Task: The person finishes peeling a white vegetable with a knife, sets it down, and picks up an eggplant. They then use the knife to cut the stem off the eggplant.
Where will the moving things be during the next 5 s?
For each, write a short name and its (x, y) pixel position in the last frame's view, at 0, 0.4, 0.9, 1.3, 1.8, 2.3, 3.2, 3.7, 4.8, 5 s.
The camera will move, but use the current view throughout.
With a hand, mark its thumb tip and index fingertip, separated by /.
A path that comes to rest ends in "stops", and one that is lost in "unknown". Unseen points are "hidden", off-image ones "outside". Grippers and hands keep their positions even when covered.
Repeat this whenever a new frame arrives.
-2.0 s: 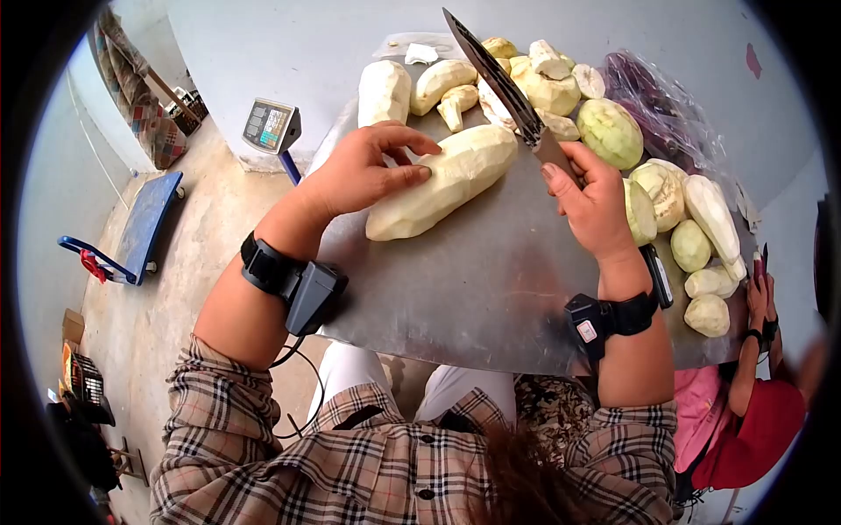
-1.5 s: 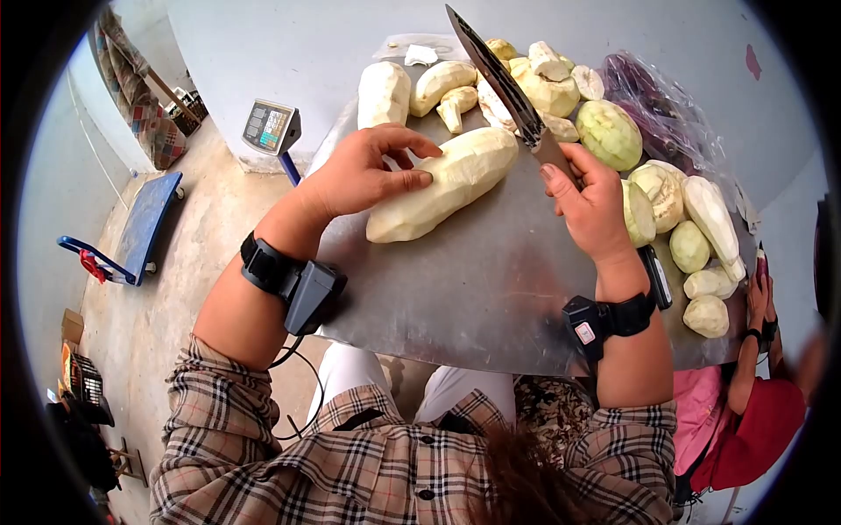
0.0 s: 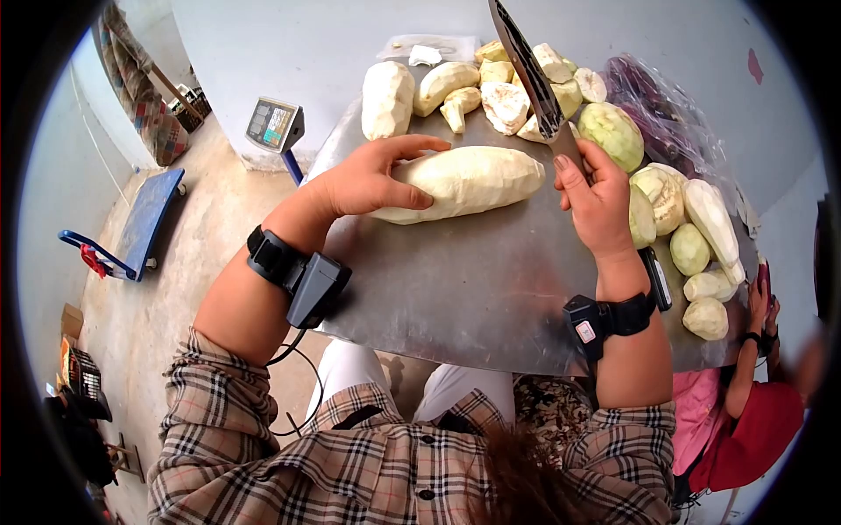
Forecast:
kitchen knife with brown handle: (548, 110) (542, 113) (537, 117) (535, 117) (534, 117) (523, 123) (504, 138) stops
left hand: (428, 204)/(447, 151) (417, 197)/(442, 144) (400, 199)/(445, 146) (402, 200)/(447, 142) (409, 193)/(446, 140) (412, 194)/(443, 144) (416, 195)/(445, 144) stops
right hand: (556, 157)/(555, 154) (551, 159)/(550, 151) (545, 162)/(547, 159) (546, 163)/(546, 158) (545, 165)/(547, 157) (538, 170)/(541, 160) (527, 182)/(529, 171) stops

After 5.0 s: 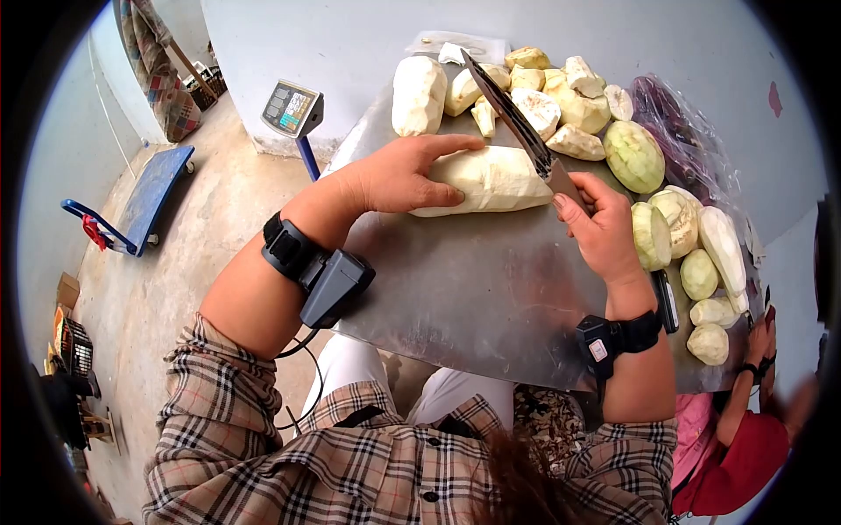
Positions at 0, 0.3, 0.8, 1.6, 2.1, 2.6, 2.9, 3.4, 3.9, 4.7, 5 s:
long peeled white eggplant: (477, 180) (479, 180) (488, 175) (476, 110) (461, 97) (472, 104) (484, 123) (511, 213) (518, 209) (512, 141) (504, 120)
kitchen knife with brown handle: (536, 151) (539, 149) (574, 131) (631, 134) (617, 130) (594, 131) (560, 143) (546, 152) (541, 157) (613, 140) (607, 136)
left hand: (454, 198)/(481, 147) (454, 199)/(483, 148) (467, 213)/(472, 139) (424, 92)/(474, 117) (398, 80)/(470, 107) (407, 85)/(476, 110) (436, 106)/(483, 129) (485, 195)/(500, 176) (497, 260)/(511, 168) (469, 129)/(483, 142) (464, 123)/(474, 132)
right hand: (554, 199)/(558, 187) (556, 198)/(558, 184) (580, 179)/(574, 175) (621, 169)/(607, 175) (608, 172)/(598, 173) (589, 181)/(587, 182) (562, 194)/(564, 188) (554, 198)/(555, 188) (549, 198)/(546, 192) (602, 181)/(593, 172) (595, 181)/(591, 175)

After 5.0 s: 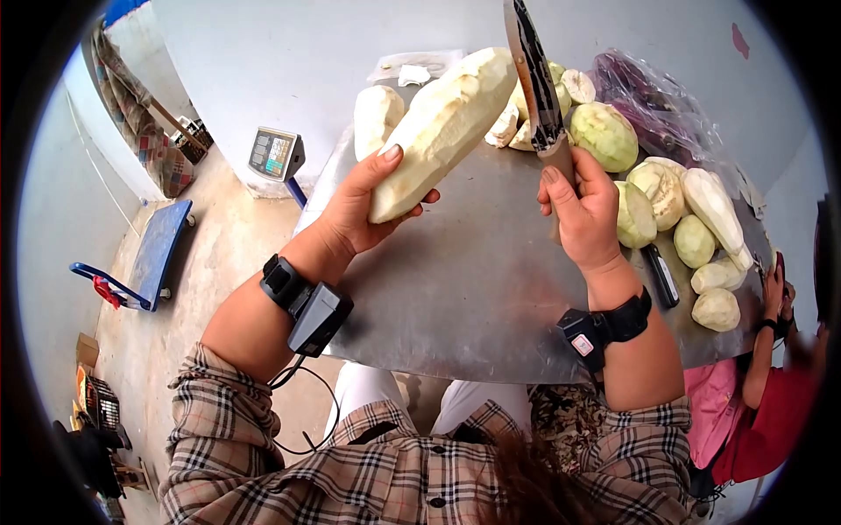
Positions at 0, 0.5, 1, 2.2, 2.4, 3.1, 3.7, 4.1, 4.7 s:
long peeled white eggplant: (443, 131) (422, 116) (422, 113) (461, 173) (460, 178) (462, 189) stops
kitchen knife with brown handle: (547, 121) (516, 131) (510, 134) (492, 155) (481, 166) (477, 178) (490, 169) stops
left hand: (397, 145)/(424, 148) (381, 139)/(408, 131) (387, 141)/(404, 123) (446, 203)/(435, 158) (448, 208)/(437, 162) (448, 218)/(442, 168) (444, 222)/(438, 167) (439, 221)/(434, 167) (438, 227)/(435, 168)
right hand: (542, 169)/(541, 163) (522, 182)/(528, 175) (522, 180)/(530, 174) (506, 198)/(513, 189) (501, 205)/(505, 195) (496, 215)/(501, 204) (503, 207)/(512, 202) (510, 201)/(518, 198) (507, 210)/(516, 208)

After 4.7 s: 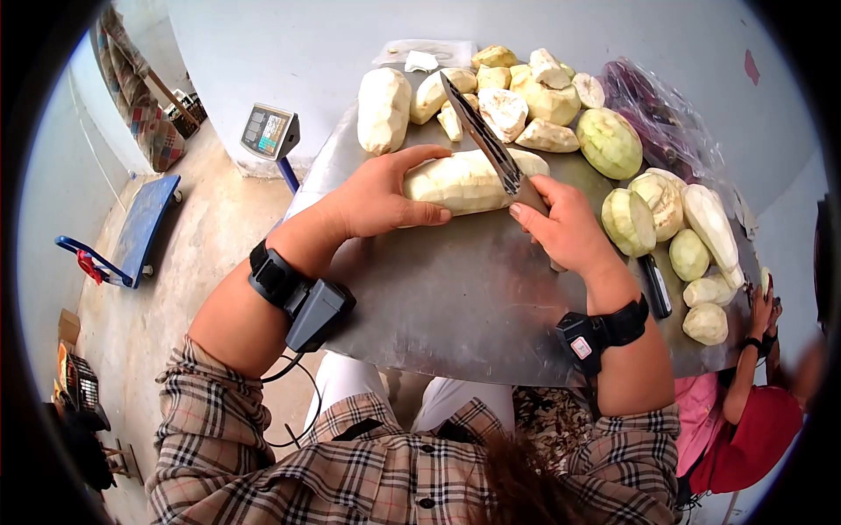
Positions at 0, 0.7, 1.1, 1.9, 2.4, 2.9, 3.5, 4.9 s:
long peeled white eggplant: (467, 182) (463, 176) (462, 144) (463, 132) (465, 132) (459, 133) (449, 128) (460, 169)
kitchen knife with brown handle: (503, 165) (532, 140) (534, 139) (510, 155) (514, 150) (526, 147) (547, 140) (522, 170)
left hand: (444, 219)/(444, 157) (447, 197)/(442, 157) (435, 155)/(434, 131) (426, 138)/(435, 128) (427, 138)/(436, 125) (426, 136)/(440, 131) (417, 126)/(433, 132) (436, 193)/(429, 140)
right hand: (515, 208)/(523, 206) (531, 184)/(538, 184) (535, 180)/(543, 184) (513, 190)/(529, 175) (516, 186)/(535, 184) (525, 180)/(544, 176) (544, 173)/(563, 165) (526, 200)/(543, 183)

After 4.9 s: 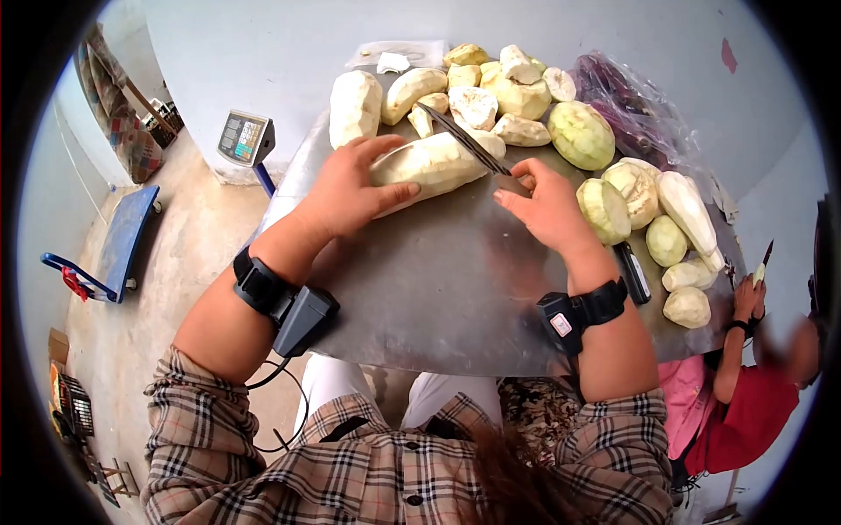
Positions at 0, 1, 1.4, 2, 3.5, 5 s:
long peeled white eggplant: (431, 167) (413, 202) (413, 202) (413, 202) (424, 190) (446, 139)
kitchen knife with brown handle: (494, 165) (540, 194) (540, 194) (540, 194) (534, 195) (503, 130)
small pale eggplant shaving: hidden (546, 181) (552, 188) (599, 216) hidden hidden
left hand: (408, 191)/(400, 140) (406, 168)/(403, 135) (404, 167)/(402, 135) (398, 159)/(400, 132) (427, 220)/(424, 153) (380, 166)/(396, 122)
right hand: (498, 194)/(515, 177) (557, 178)/(554, 165) (560, 199)/(555, 188) (598, 223)/(604, 212) (544, 239)/(554, 220) (513, 172)/(521, 154)

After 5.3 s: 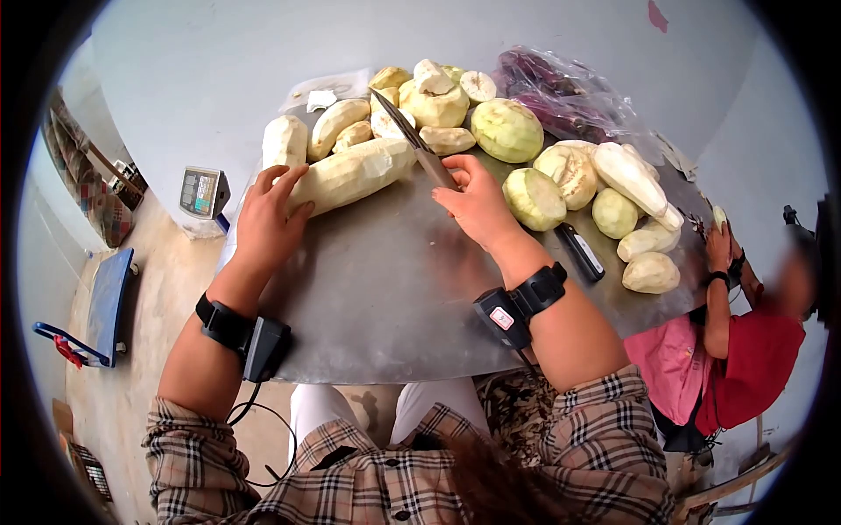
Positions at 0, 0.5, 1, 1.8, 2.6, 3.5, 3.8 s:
long peeled white eggplant: (350, 176) (337, 175) (337, 174) (336, 170) (343, 173) (339, 175) (332, 177)
left hand: (304, 206)/(303, 168) (313, 205)/(303, 172) (314, 214)/(303, 166) (316, 215)/(305, 176) (318, 226)/(319, 176) (319, 223)/(320, 172) (318, 215)/(317, 169)
right hand: (434, 191)/(441, 168) (437, 195)/(445, 177) (434, 204)/(446, 189) (440, 196)/(451, 182) (442, 207)/(440, 183) (455, 190)/(456, 176) (450, 189)/(457, 180)

